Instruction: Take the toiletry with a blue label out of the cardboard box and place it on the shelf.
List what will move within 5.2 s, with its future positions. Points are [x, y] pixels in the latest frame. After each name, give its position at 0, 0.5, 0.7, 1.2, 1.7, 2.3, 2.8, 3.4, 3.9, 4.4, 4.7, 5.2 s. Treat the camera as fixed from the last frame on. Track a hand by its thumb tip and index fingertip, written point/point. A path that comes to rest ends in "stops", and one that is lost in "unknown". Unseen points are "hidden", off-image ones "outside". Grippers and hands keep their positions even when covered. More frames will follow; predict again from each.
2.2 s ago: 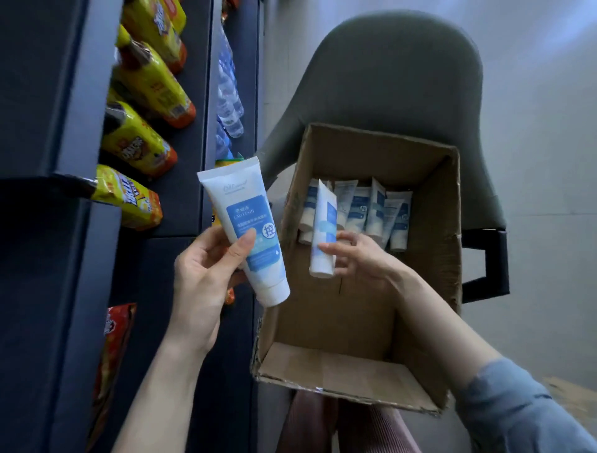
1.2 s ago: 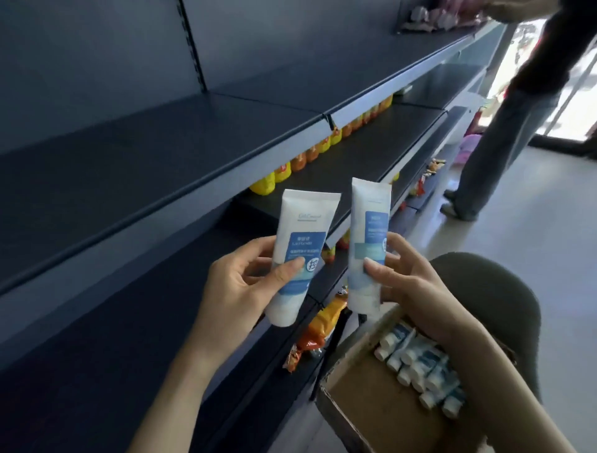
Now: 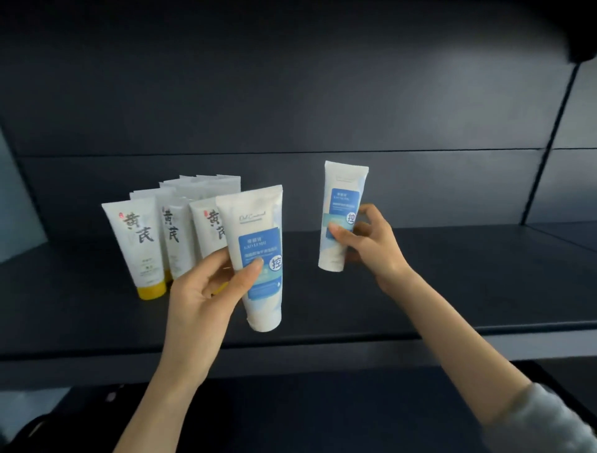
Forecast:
white tube with blue label: [340, 217] [279, 207] stops
white tube with blue label: [257, 258] [220, 241] [216, 237] [229, 232] [296, 218] [331, 201] [318, 181] [304, 199] [301, 202] stops
left hand: [258, 264]/[264, 246] [234, 264]/[224, 244] [221, 258]/[220, 243] [236, 252]/[230, 236] [296, 227]/[290, 212] [326, 208]/[315, 189] [298, 254]/[287, 216] [260, 284]/[237, 261] [252, 284]/[232, 263] [236, 286]/[227, 241] [243, 291]/[241, 240] [339, 319]/[329, 260]
right hand: [328, 228]/[340, 218] [269, 216]/[286, 208] [267, 213]/[284, 206] [271, 206]/[291, 203] [327, 196]/[309, 221] [320, 239]/[319, 219] [303, 207]/[304, 195] [296, 215]/[307, 209] [293, 218]/[307, 210] [301, 212]/[315, 216] [310, 229]/[329, 220] [450, 307]/[468, 258]

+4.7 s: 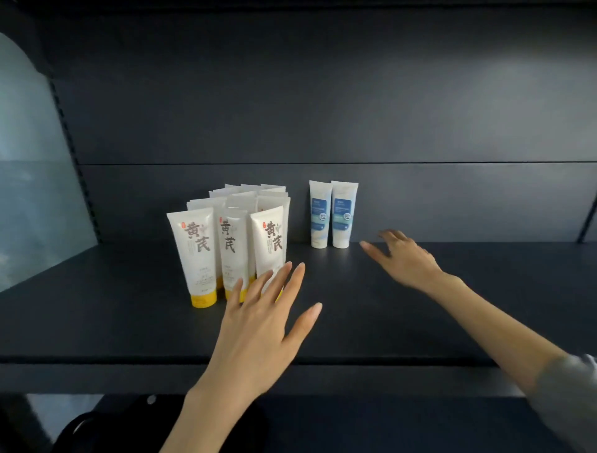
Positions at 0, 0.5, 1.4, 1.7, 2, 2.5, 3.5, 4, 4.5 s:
left hand: [315, 307]/[303, 253] [421, 343]/[396, 277] outside outside outside outside outside outside outside
right hand: [362, 242]/[377, 232] [540, 336]/[549, 282] unknown

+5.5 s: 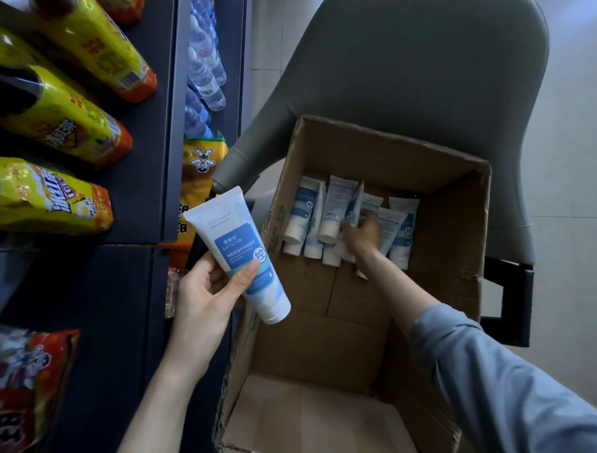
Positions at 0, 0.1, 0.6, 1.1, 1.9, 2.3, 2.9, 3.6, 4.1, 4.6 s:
white tube with blue label: [243, 255] [241, 255] [214, 298] hidden hidden hidden hidden hidden hidden hidden
white tube with blue label: [353, 217] [352, 216] [351, 246] [283, 335] hidden hidden hidden hidden hidden hidden
left hand: [255, 266]/[253, 246] [253, 266]/[250, 245] [224, 303]/[228, 272] unknown
right hand: [342, 219]/[356, 212] [345, 220]/[357, 211] [348, 251]/[354, 241] [299, 356]/[276, 305] unknown

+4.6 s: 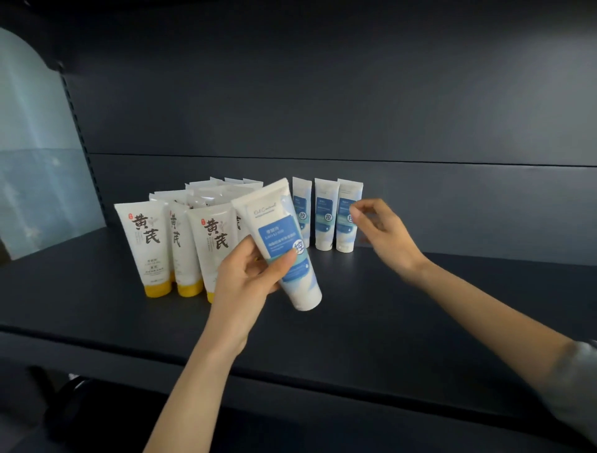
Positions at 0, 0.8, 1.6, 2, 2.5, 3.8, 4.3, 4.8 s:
white tube with blue label: [282, 245] [290, 240] [297, 219] [297, 218] [297, 218] hidden hidden hidden
left hand: [295, 254]/[289, 232] [308, 257]/[295, 237] [228, 322]/[224, 293] [218, 316]/[221, 280] [200, 327]/[216, 279] outside outside outside
right hand: [351, 210]/[349, 210] [284, 286]/[295, 219] [285, 239]/[306, 217] [287, 237]/[308, 220] [290, 236]/[316, 223] outside unknown

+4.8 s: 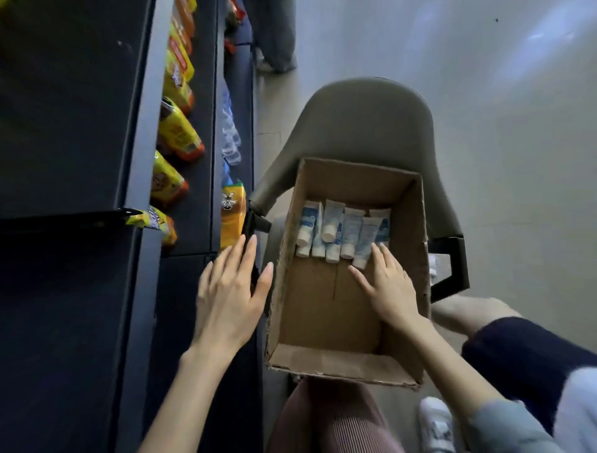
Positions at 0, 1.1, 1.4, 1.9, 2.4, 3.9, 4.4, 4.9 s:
white tube with blue label: [366, 241] [364, 238] [363, 240] [314, 219] [287, 223] [226, 315] hidden hidden
white tube with blue label: [351, 233] [351, 233] [351, 233] [351, 233] [351, 233] [310, 252] hidden hidden
left hand: [269, 266]/[252, 234] [295, 236]/[280, 216] [300, 236]/[289, 213] [322, 229]/[310, 207] [295, 223]/[289, 212] [236, 322]/[219, 296] unknown
right hand: [351, 266]/[375, 241] [353, 248]/[371, 241] [353, 252]/[369, 239] [310, 247]/[319, 226] [341, 219]/[336, 213] [316, 272]/[288, 249] unknown

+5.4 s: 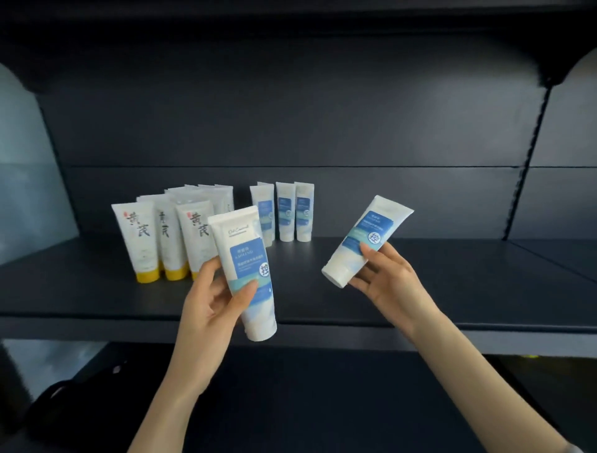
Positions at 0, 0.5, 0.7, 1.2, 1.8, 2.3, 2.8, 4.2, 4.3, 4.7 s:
white tube with blue label: [247, 273] [188, 251] [186, 247] [197, 238] [227, 227] [257, 218] [298, 200] [296, 215] stops
white tube with blue label: [367, 241] [294, 219] [283, 220] [282, 215] stops
left hand: [256, 286]/[249, 255] [188, 262]/[186, 238] [184, 257]/[185, 235] [199, 250]/[194, 226] [232, 236]/[223, 217] [265, 236]/[247, 212] [230, 277]/[225, 241] [178, 293]/[179, 253] [183, 298]/[184, 259] [236, 336]/[229, 299]
right hand: [361, 249]/[351, 234] [288, 226]/[294, 218] [278, 231]/[283, 216] [281, 227]/[287, 218] [276, 212]/[271, 207] [252, 253]/[265, 204] [285, 212]/[304, 195] [300, 239]/[321, 222] [303, 251]/[326, 228] [384, 342]/[416, 299]

